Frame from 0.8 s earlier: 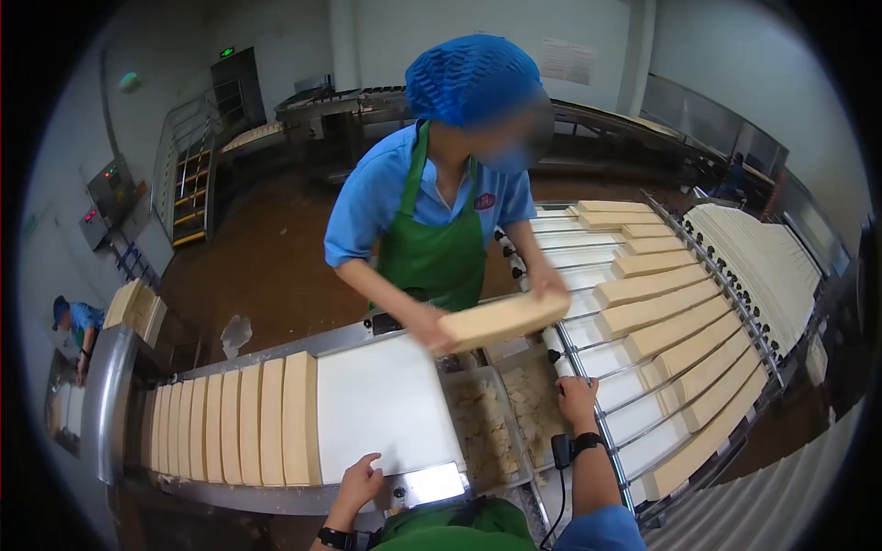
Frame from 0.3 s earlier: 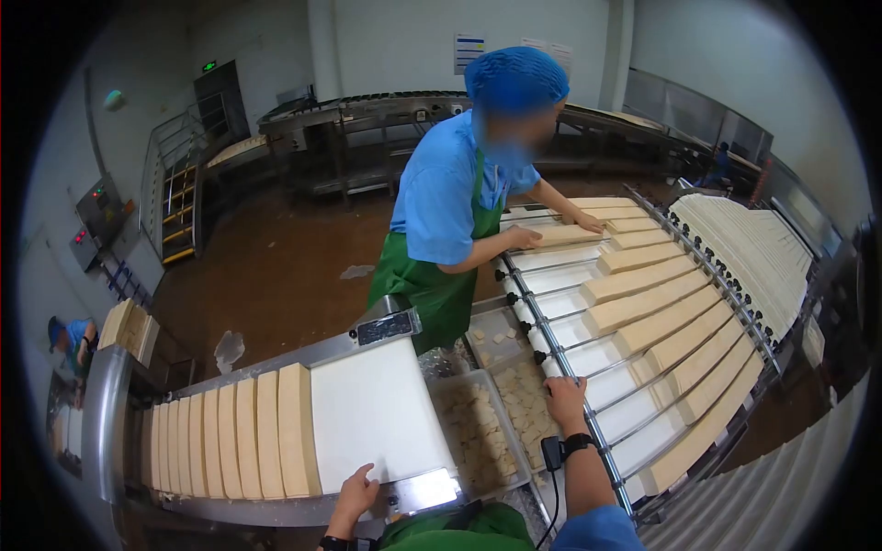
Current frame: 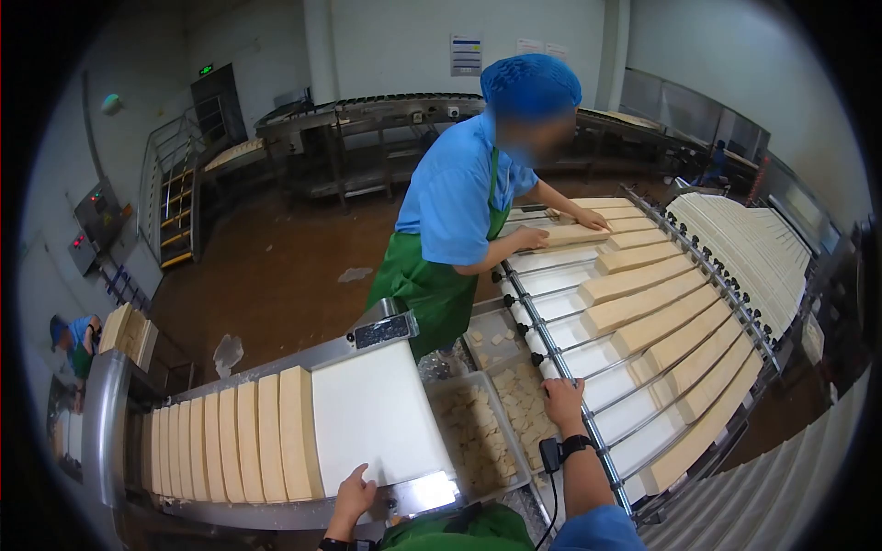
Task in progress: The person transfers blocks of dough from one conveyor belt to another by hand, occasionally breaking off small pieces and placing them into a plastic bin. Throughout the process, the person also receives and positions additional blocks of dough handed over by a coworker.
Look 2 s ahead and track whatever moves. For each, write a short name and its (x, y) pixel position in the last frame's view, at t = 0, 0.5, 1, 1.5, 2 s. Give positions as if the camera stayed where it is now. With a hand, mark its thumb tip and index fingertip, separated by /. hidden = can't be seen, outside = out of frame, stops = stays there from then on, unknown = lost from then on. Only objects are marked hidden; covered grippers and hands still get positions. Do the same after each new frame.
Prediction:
left hand: (372, 483)/(365, 466) (375, 484)/(375, 475) (403, 492)/(408, 490) (317, 493)/(299, 483) (311, 492)/(278, 483)
right hand: (549, 396)/(544, 388) (549, 393)/(543, 388) (546, 398)/(543, 387) (516, 392)/(523, 387) (336, 426)/(335, 407)

